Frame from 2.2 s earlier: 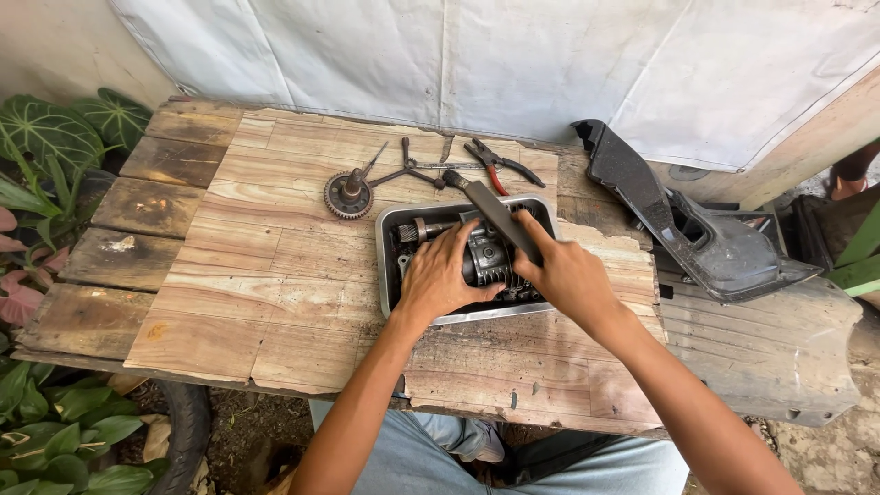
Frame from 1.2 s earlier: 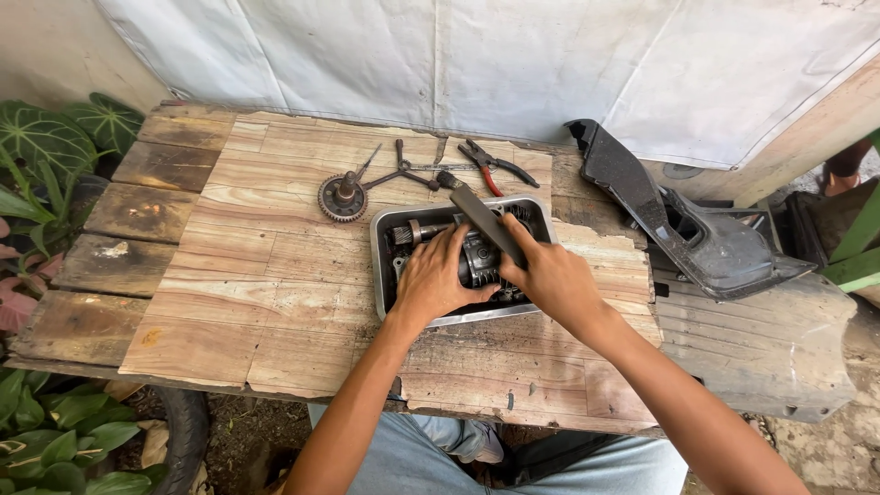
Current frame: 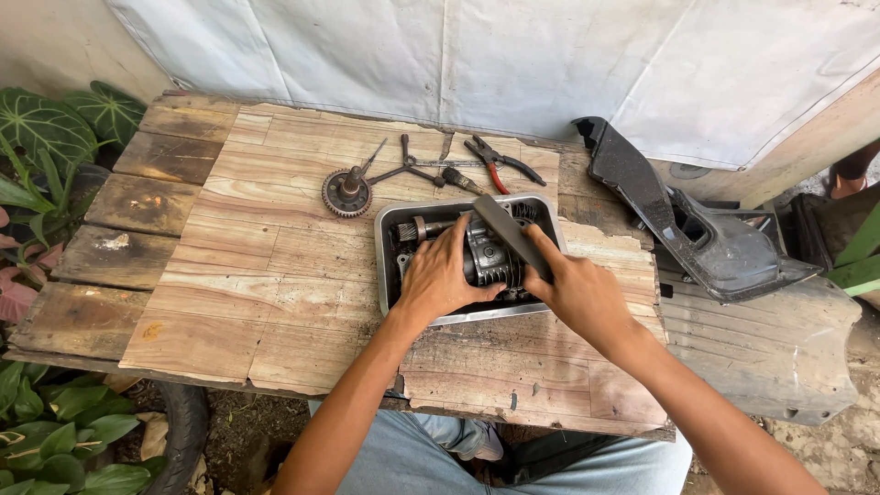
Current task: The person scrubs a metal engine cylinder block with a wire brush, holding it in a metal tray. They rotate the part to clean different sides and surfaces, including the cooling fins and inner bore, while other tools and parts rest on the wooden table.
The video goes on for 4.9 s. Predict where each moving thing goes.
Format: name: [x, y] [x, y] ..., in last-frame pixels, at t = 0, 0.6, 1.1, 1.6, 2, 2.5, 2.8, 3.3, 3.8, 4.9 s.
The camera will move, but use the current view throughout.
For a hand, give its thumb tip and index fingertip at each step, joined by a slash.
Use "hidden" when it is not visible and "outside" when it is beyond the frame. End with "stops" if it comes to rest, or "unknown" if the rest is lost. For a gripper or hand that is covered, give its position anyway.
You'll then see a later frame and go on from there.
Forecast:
wire brush with dark flat handle: [514, 237] [525, 188] [526, 225] [501, 208] [520, 227] [524, 241] [485, 205] [522, 236] [529, 245] [497, 206]
right hand: [528, 273]/[526, 231] [529, 221]/[532, 181] [533, 257]/[534, 216] [517, 243]/[512, 200] [532, 261]/[531, 220] [535, 276]/[537, 237] [500, 237]/[501, 198] [532, 271]/[533, 231] [536, 278]/[537, 239] [511, 239]/[511, 199]

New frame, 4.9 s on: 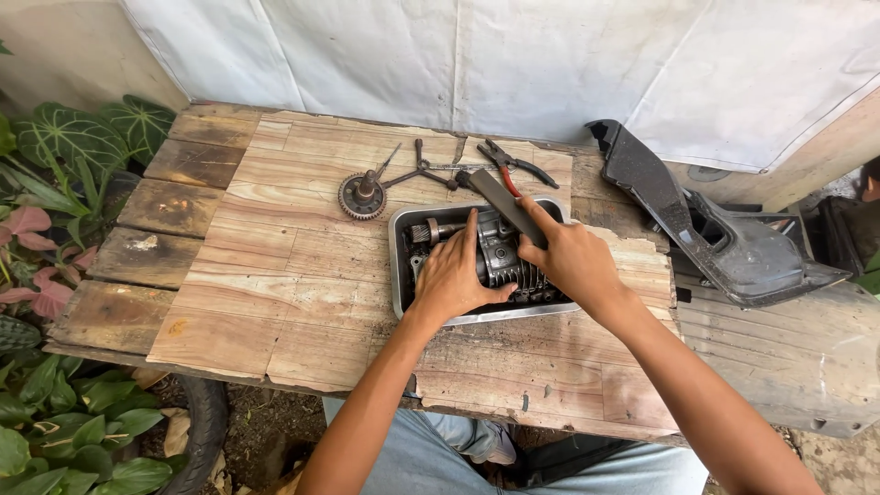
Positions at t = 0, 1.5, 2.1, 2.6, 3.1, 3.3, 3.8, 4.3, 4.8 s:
wire brush with dark flat handle: [509, 209] [519, 208] [532, 240] [529, 220] [522, 230] [516, 219] [511, 208] [515, 224] [519, 241]
right hand: [523, 243]/[523, 202] [524, 242]/[528, 201] [527, 279]/[541, 235] [526, 259]/[534, 221] [525, 264]/[531, 230] [521, 254]/[527, 220] [515, 247]/[524, 214] [522, 259]/[528, 226] [527, 285]/[533, 245]

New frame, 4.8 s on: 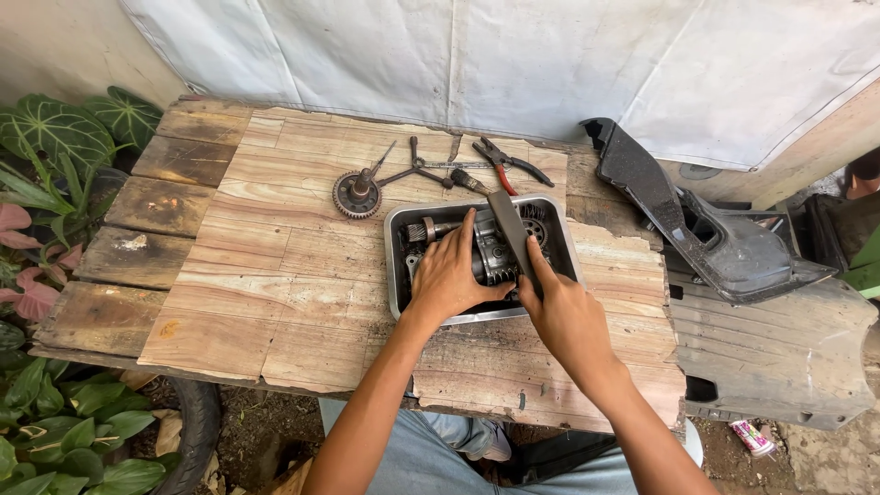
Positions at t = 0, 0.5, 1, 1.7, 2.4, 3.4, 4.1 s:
wire brush with dark flat handle: [516, 239] [518, 219] [506, 198] [512, 209] [516, 215] [523, 226] [518, 225]
right hand: [524, 283]/[529, 243] [525, 255]/[531, 221] [512, 232]/[517, 200] [520, 248]/[523, 211] [522, 251]/[527, 215] [526, 264]/[527, 227] [527, 264]/[523, 228]

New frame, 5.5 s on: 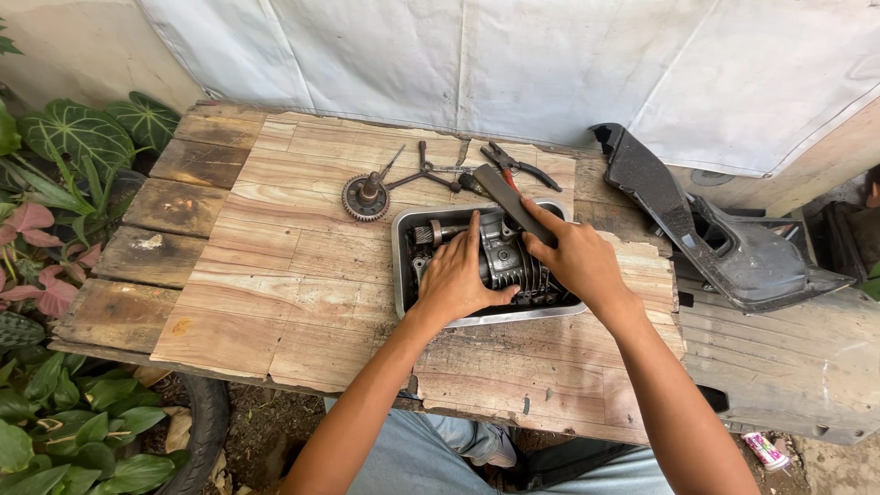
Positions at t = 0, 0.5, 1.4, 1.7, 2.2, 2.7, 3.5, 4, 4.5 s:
wire brush with dark flat handle: [516, 206] [531, 231] [514, 215] [544, 246] [536, 243] [514, 225] [522, 212] [515, 199] [525, 218]
right hand: [526, 244]/[523, 207] [542, 267]/[540, 232] [528, 251]/[524, 216] [554, 285]/[551, 248] [545, 282]/[543, 245] [526, 263]/[524, 228] [529, 250]/[529, 214] [520, 236]/[519, 200] [531, 257]/[527, 215]

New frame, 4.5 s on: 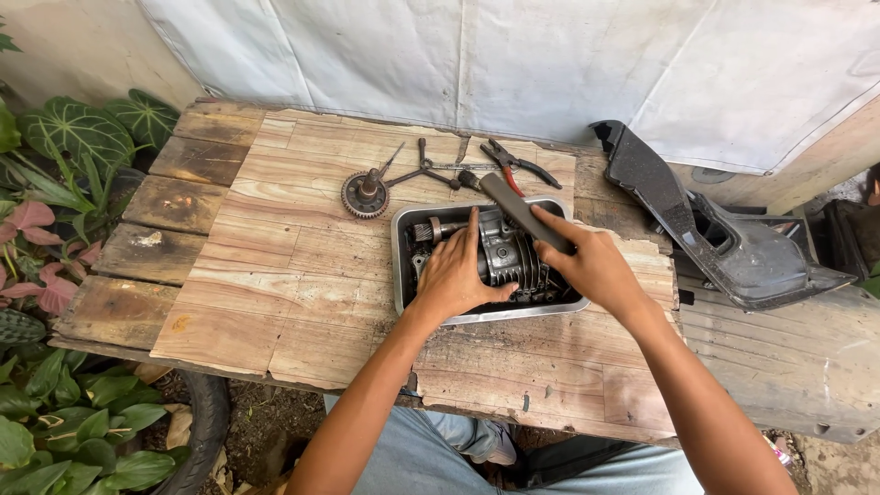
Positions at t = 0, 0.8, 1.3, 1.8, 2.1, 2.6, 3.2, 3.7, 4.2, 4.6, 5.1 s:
wire brush with dark flat handle: [527, 214] [524, 232] [520, 219] [525, 197] [519, 197] [504, 210] [508, 203] [503, 214] [509, 220] [507, 222] [498, 231]
right hand: [532, 253]/[528, 211] [537, 267]/[528, 228] [532, 253]/[525, 208] [526, 230]/[529, 188] [530, 236]/[531, 192] [510, 245]/[510, 201] [517, 233]/[519, 192] [509, 247]/[510, 205] [522, 254]/[517, 209] [524, 253]/[515, 209] [518, 264]/[503, 216]

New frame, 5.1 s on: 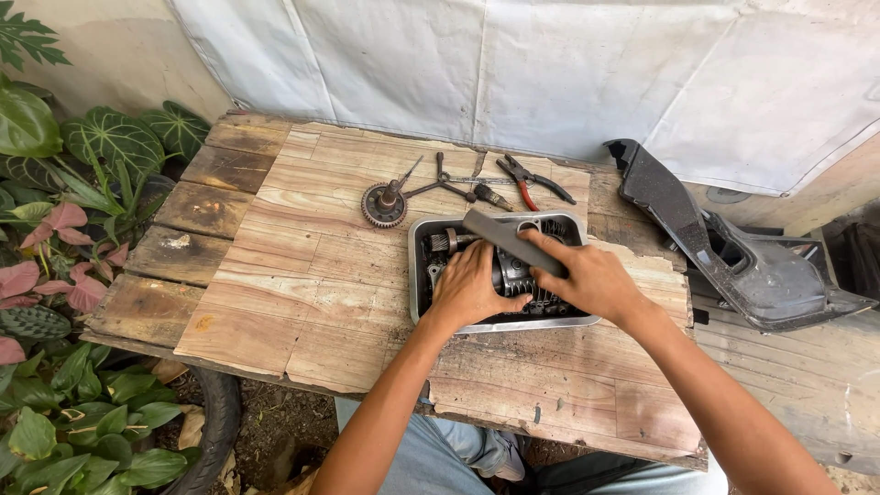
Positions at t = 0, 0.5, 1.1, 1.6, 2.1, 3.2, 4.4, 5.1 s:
wire brush with dark flat handle: [516, 243] [531, 221] [536, 217] [540, 207] [559, 221] [553, 261] [556, 314] [544, 274]
right hand: [534, 276]/[521, 230] [551, 261]/[546, 216] [546, 252]/[539, 207] [548, 241]/[548, 203] [557, 256]/[560, 217] [548, 295]/[561, 256] [549, 353]/[570, 316] [541, 311]/[554, 271]

